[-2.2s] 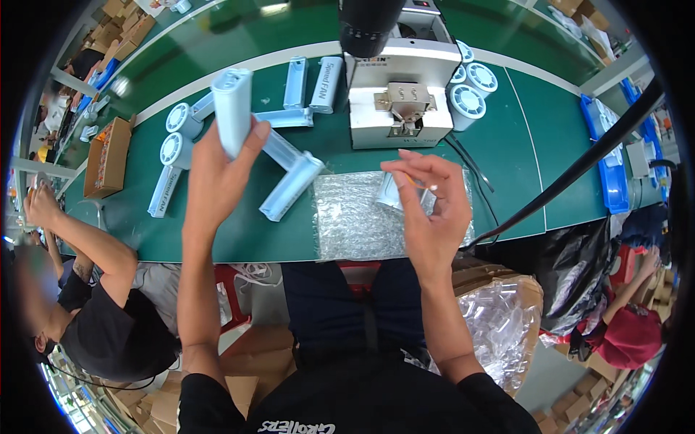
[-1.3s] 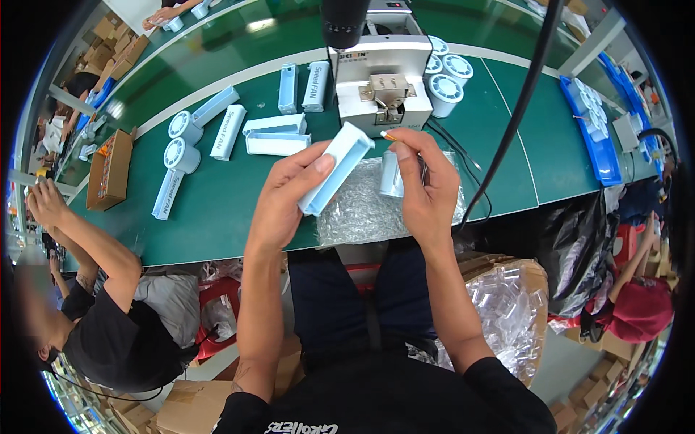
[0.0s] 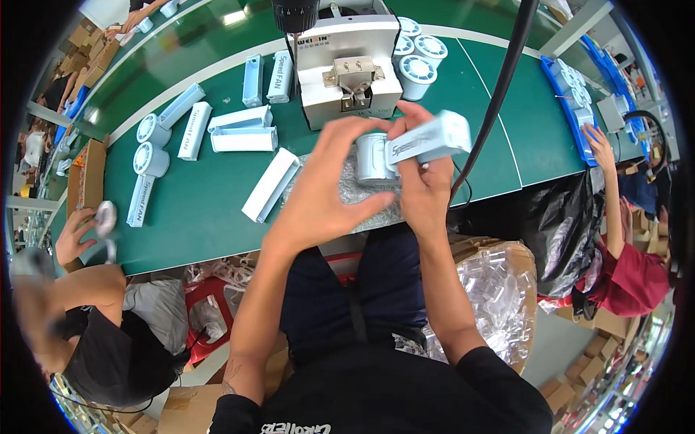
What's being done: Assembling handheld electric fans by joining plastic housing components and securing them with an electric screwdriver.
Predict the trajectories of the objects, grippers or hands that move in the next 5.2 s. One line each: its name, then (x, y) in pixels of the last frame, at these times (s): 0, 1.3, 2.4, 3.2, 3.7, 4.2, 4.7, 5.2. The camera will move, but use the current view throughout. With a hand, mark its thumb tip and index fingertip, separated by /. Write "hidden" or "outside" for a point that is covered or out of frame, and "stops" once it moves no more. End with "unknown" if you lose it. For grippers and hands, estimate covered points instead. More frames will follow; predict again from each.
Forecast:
light blue fan handle shell: (428, 139) (405, 164) (392, 180) (362, 152) (324, 155) (319, 123) (328, 118) (341, 121)
round light blue fan head: (376, 159) (369, 187) (353, 189) (347, 189) (324, 174) (326, 162) stops
black electric screwdriver: (294, 13) (294, 13) (294, 13) outside outside outside outside outside
left hand: (386, 191)/(376, 121) (390, 215)/(376, 148) (385, 210)/(378, 163) (367, 197)/(342, 153) (344, 183)/(319, 143) (341, 176)/(311, 134) (345, 176)/(315, 130) (350, 174)/(323, 128)
right hand: (394, 146)/(398, 108) (383, 184)/(390, 130) (391, 195)/(400, 149) outside unknown

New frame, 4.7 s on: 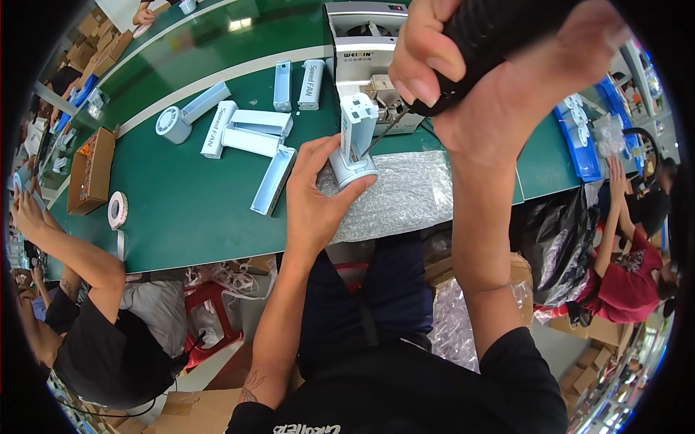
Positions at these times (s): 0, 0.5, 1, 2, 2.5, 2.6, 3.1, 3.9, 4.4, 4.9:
black electric screwdriver: (489, 38) (464, 35) (473, 3) (460, 35) (438, 39) (435, 40) (461, 7) (515, 40) (442, 32) (424, 32)

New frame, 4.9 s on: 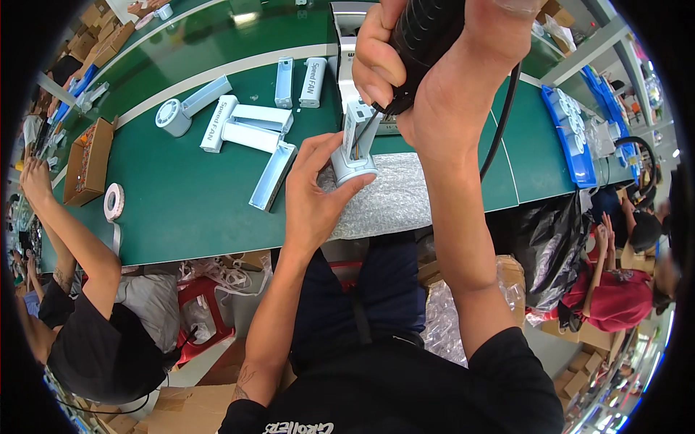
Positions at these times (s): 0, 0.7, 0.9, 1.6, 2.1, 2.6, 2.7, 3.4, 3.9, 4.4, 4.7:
light blue fan handle shell: (359, 131) (200, 73) (215, 91) (187, 98) (173, 104) (172, 108) (175, 104) (178, 99) stops
round light blue fan head: (353, 166) (185, 123) (188, 123) (167, 126) (155, 136) (155, 138) (156, 132) stops
black electric screwdriver: (426, 38) outside stops
round light blue fan head: hidden (452, 77) (452, 77) (452, 77) (452, 77) (452, 77) (452, 77) (460, 88) (394, 225) (378, 181) (373, 186)
left hand: (373, 179)/(349, 136) (205, 120)/(191, 99) (206, 131)/(196, 105) (174, 122)/(155, 101) (165, 128)/(160, 114) (151, 132)/(145, 124) (151, 129)/(145, 121) (137, 131)/(136, 123) (415, 260)/(426, 202) (388, 171)/(384, 164) (376, 159)/(388, 164)
right hand: (525, 45)/(395, 5) (457, 136)/(447, 138) (455, 154)/(444, 159) (428, 151)/(427, 154) (557, 283)/(510, 285) (443, 48)/(421, 58) (480, 67)/(469, 69) (450, 110)/(466, 74) (399, 270)/(408, 204) (372, 187)/(386, 149) (380, 184)/(376, 163)

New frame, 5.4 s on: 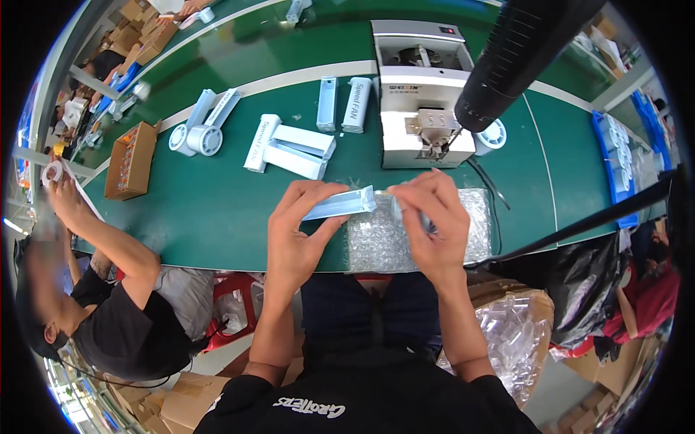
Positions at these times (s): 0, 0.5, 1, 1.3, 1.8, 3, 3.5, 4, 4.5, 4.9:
black electric screwdriver: (516, 54) (516, 54) (516, 54) (516, 54) (516, 54) (516, 54) (624, 155) (497, 85) (615, 150) (550, 112)
light blue fan handle shell: (339, 203) (392, 192) (482, 183) (480, 197) (470, 222) (465, 216) (416, 177) (392, 160) (414, 160) (420, 164)
round light blue fan head: (413, 215) (436, 221) (434, 211) (433, 216) (433, 219) (429, 222) (393, 207) (385, 201) stops
left hand: (343, 217)/(342, 189) (369, 207)/(407, 185) (437, 231)/(421, 173) (433, 242)/(440, 186) (433, 245)/(449, 187) (446, 242)/(451, 193) (410, 218)/(395, 176) (403, 213)/(379, 172) (411, 210)/(392, 165) (414, 212)/(395, 166)
right hand: (406, 203)/(399, 187) (414, 220)/(421, 186) (460, 196)/(474, 165) (462, 201)/(476, 181) (462, 219)/(470, 198) (479, 237)/(498, 183) (650, 173)/(611, 93) unknown

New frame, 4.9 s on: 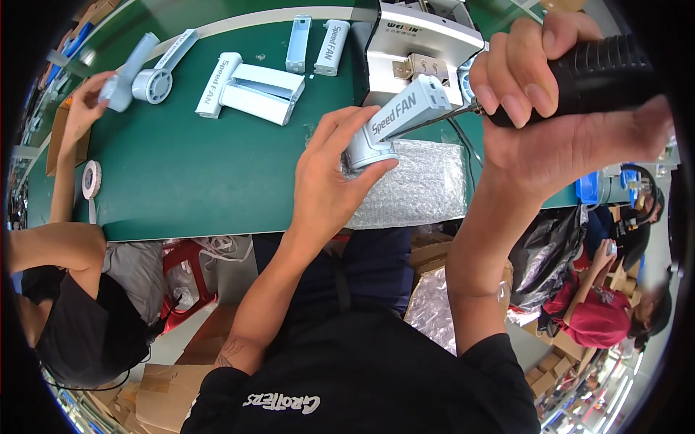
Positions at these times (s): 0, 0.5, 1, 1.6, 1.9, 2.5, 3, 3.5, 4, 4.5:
black electric screwdriver: (581, 78) (582, 68) (551, 42) (562, 57) (535, 44) (615, 81) (568, 43) (525, 52) (479, 46) (421, 24)
light blue fan handle shell: (404, 111) (412, 119) (395, 99) (398, 103) (399, 104) (398, 100) (393, 101) (402, 103) (404, 105) (407, 112)
left hand: (390, 162)/(373, 111) (384, 163)/(370, 114) (376, 158)/(353, 112) unknown

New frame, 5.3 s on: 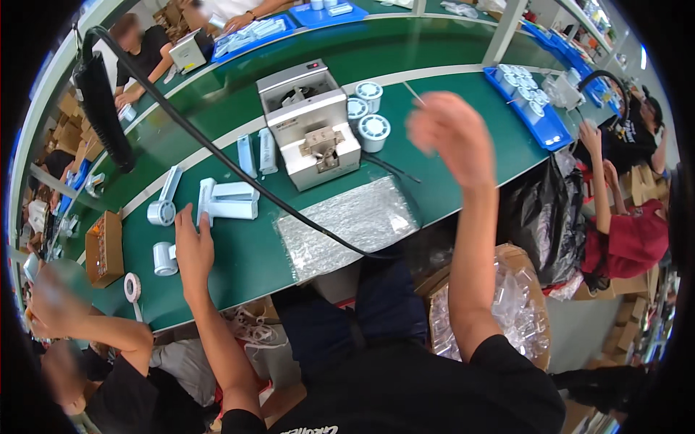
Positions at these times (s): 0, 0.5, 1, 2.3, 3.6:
light blue fan handle shell: (227, 214) (192, 233) stops
light blue fan handle shell: (205, 201) (206, 241) (250, 224) (306, 214) (350, 219)
round light blue fan head: (374, 132) (433, 193) (335, 230) (340, 223) (318, 235)
left hand: (198, 214)/(191, 206) (169, 237)/(159, 225) (261, 242)/(246, 216) (313, 231)/(340, 187) (346, 246)/(329, 206)
right hand: (456, 137)/(441, 127) (435, 232)/(427, 164) (352, 246)/(325, 215) (320, 235)/(320, 191) (339, 237)/(341, 200)

